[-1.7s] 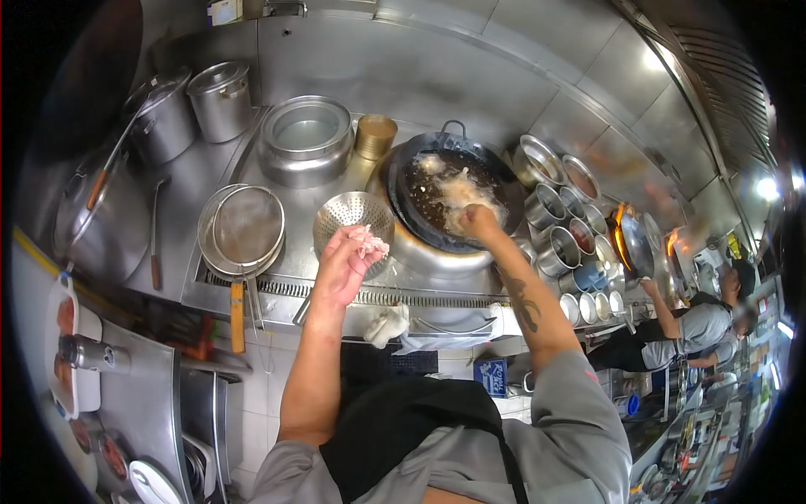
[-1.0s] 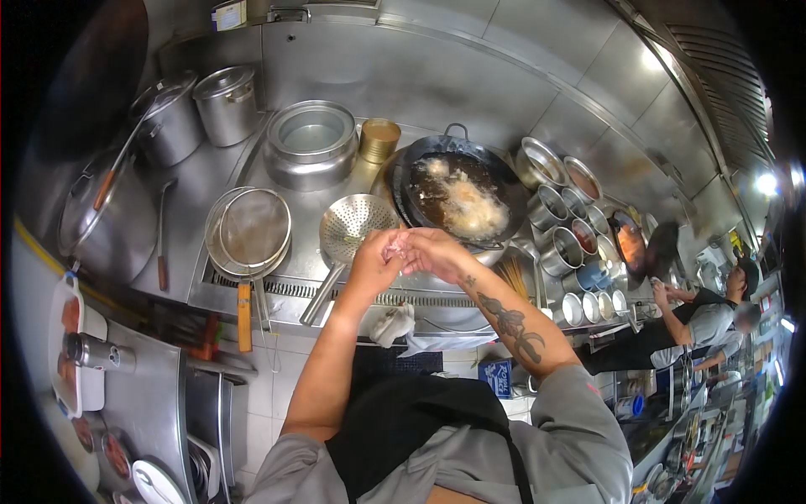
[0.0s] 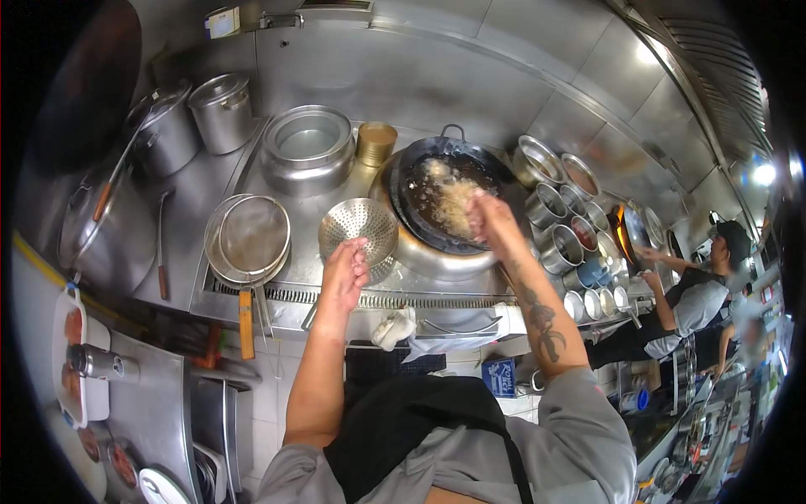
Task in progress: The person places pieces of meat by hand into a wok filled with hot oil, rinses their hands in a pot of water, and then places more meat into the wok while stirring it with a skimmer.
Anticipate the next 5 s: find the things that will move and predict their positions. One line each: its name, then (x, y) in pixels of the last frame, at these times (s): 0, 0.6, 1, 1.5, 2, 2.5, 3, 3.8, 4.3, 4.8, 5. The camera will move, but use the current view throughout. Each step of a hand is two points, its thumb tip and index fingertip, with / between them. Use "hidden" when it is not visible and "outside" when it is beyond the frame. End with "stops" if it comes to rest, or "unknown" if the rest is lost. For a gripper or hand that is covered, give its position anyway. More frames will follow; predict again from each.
left hand: (357, 248)/(362, 240) (335, 251)/(343, 248) (352, 231)/(375, 228) (344, 256)/(359, 251) (235, 281)/(250, 275) (243, 143)/(254, 144) (306, 143)/(307, 144) (306, 146)/(303, 129) (303, 147)/(302, 150) (305, 149)/(306, 153) (306, 122)/(311, 130)
right hand: (472, 197)/(466, 211) (478, 210)/(478, 209) (410, 246)/(403, 228) (480, 237)/(476, 230) (592, 198)/(592, 184) (491, 188)/(490, 175) (359, 188)/(357, 176) (304, 135)/(302, 144) (304, 138)/(308, 142) (316, 150)/(318, 150) (315, 124)/(311, 127)

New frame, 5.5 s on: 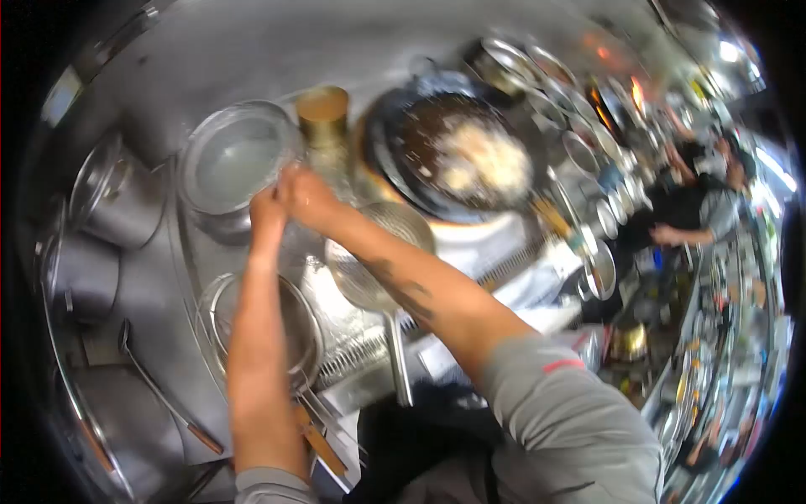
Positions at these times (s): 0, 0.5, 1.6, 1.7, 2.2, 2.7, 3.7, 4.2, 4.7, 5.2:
left hand: (281, 187)/(280, 185) (435, 308)/(423, 314) (591, 411)/(589, 410) (591, 408)/(589, 408) (583, 368)/(581, 365) (542, 357)/(538, 353) (617, 468)/(616, 461) (619, 473)/(616, 470) (620, 474)/(619, 472) (620, 481)/(618, 481)
right hand: (284, 189)/(287, 178) (530, 319)/(526, 313) outside outside outside (586, 503)/(586, 503) (617, 487)/(631, 484) (620, 477)/(628, 474) (617, 487)/(623, 489) (626, 496)/(626, 500)

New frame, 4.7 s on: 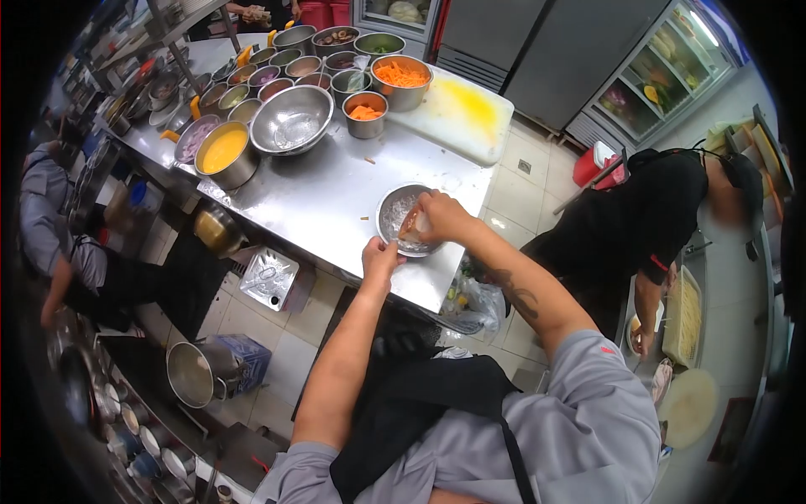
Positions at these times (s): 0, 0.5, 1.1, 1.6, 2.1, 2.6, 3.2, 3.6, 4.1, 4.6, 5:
block of pork belly: (414, 224) (429, 208) (623, 392) (609, 491) (599, 502) outside outside outside outside outside outside
small steel bowl: (411, 220) (428, 218) (622, 328) (686, 297) (700, 243) (688, 243) hidden hidden hidden hidden hidden
left hand: (395, 242)/(392, 248) (409, 241)/(409, 240) (600, 328)/(602, 323) (679, 297)/(676, 296) (697, 244)/(696, 242) (696, 239)/(687, 241) (652, 440)/(644, 440) outside (504, 470)/(508, 468) (496, 468)/(500, 463) (399, 501)/(401, 502)
right hand: (422, 233)/(422, 203) (441, 221)/(448, 198) (635, 402)/(642, 389) (622, 495)/(626, 493) (624, 498)/outside outside outside outside outside unknown

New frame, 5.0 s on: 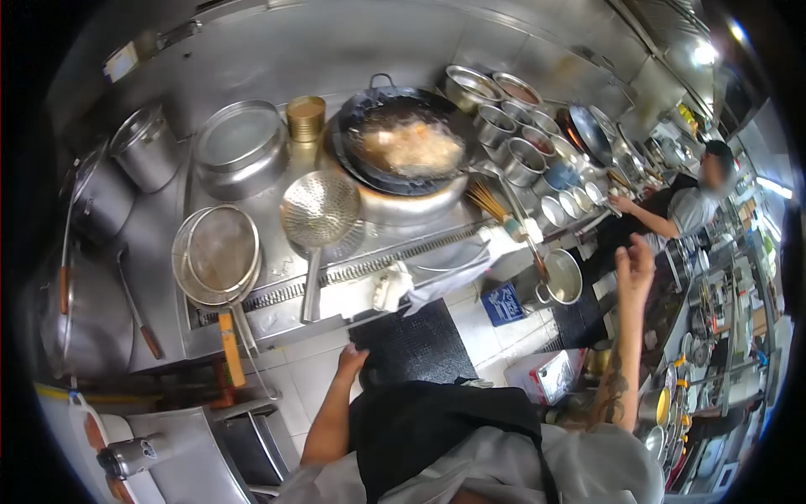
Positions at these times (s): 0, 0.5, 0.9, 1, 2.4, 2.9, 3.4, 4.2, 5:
fine mesh skimmer with wire handle: (223, 249) (223, 249) (223, 249) (223, 249) (235, 197) (402, 111) (409, 129) (388, 145) (451, 118)
white towel: (447, 273) (439, 288) (457, 318) (458, 310) (450, 280) stops
left hand: (367, 352)/(353, 344) (456, 321)/(450, 316) (479, 332)/(486, 329) (487, 332)/(484, 328) (352, 494)/(348, 497) (359, 467)/(350, 469) (377, 482)/(368, 487) (377, 488)/(368, 492) (385, 489)/(373, 493)
right hand: (619, 252)/(631, 238) (526, 352)/(533, 329) (480, 333)/(473, 334) (476, 323)/(474, 319) (318, 316)/(311, 313) (516, 176)/(510, 174) (539, 168)/(538, 166) (497, 190)/(495, 190) (552, 180)/(552, 188)

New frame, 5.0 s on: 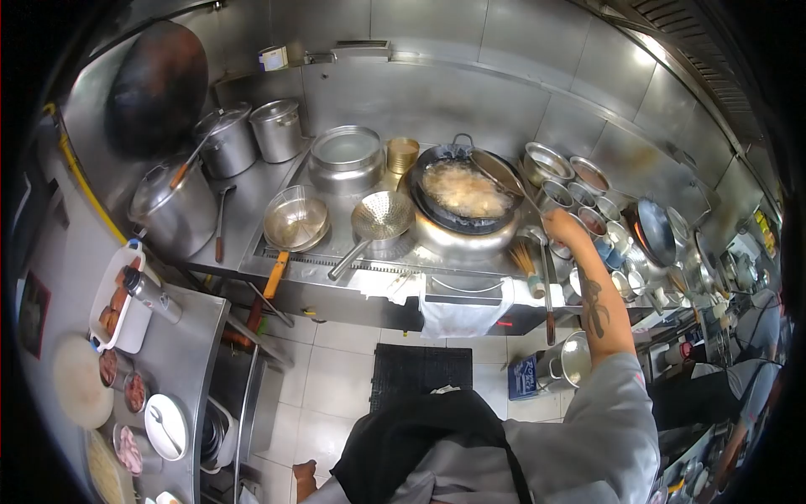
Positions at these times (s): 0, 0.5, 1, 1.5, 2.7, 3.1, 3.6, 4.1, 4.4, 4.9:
fine mesh skimmer with wire handle: (496, 173) (476, 170) (469, 179) (483, 183) hidden hidden hidden hidden hidden hidden
left hand: (315, 463)/(303, 461) (321, 468)/(303, 466) (316, 495)/(307, 495) (333, 461)/(311, 461) (490, 410)/(488, 406) (500, 438)/(500, 433) (515, 442)/(520, 434) (517, 448)/(522, 442) (520, 451)/(521, 443) (516, 442)/(518, 433)
right hand: (546, 221)/(548, 229) (535, 229)/(536, 225) (523, 230)/(522, 227) (553, 246)/(561, 229) outside outside outside (336, 497)/(331, 493) (322, 480)/(322, 474) outside

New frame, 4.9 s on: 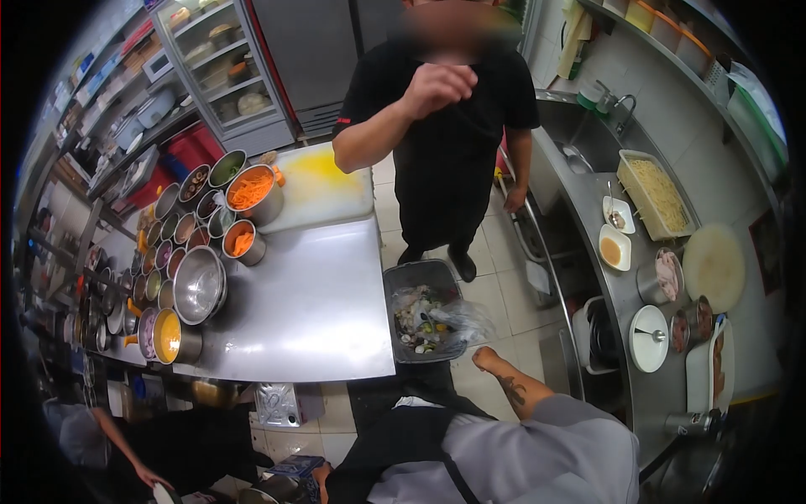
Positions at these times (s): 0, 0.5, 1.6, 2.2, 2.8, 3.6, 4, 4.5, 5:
left hand: (322, 465)/(321, 471) (325, 451)/(325, 459) (347, 474)/(348, 480) outside (345, 460)/(350, 463) outside outside outside outside
right hand: (474, 357)/(477, 363) (492, 360)/(496, 367) (475, 351)/(477, 353) (449, 364)/(455, 367) (356, 406)/(359, 406) (321, 450)/(305, 446) outside outside outside

